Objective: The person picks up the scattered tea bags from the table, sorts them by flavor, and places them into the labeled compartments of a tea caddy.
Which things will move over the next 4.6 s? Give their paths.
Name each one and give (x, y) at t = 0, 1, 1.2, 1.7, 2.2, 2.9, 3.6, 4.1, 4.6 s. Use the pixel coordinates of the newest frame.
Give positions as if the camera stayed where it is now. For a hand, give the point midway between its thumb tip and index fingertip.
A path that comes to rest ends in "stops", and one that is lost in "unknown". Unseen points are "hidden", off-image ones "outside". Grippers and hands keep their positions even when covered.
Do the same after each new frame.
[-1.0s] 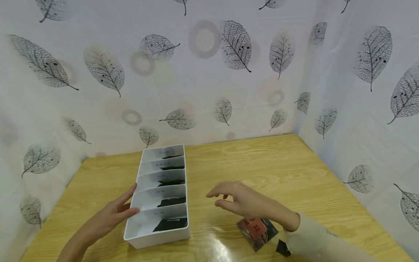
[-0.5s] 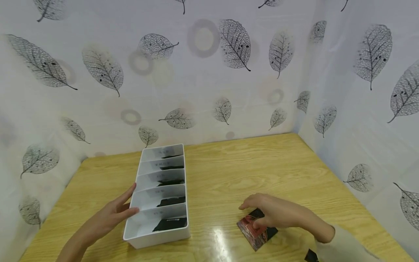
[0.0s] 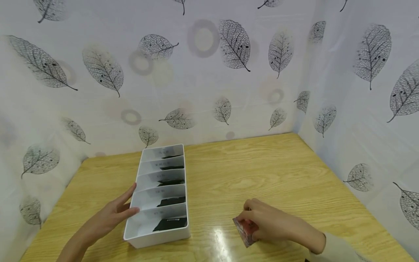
red and black tea bag: (250, 229) (238, 221) (237, 221) (239, 219) (238, 205) (230, 195) (201, 198) (176, 199) (168, 225)
right hand: (244, 230) (236, 210) (235, 214) (238, 207) (242, 193) (235, 181) (208, 181) (185, 186) (176, 222)

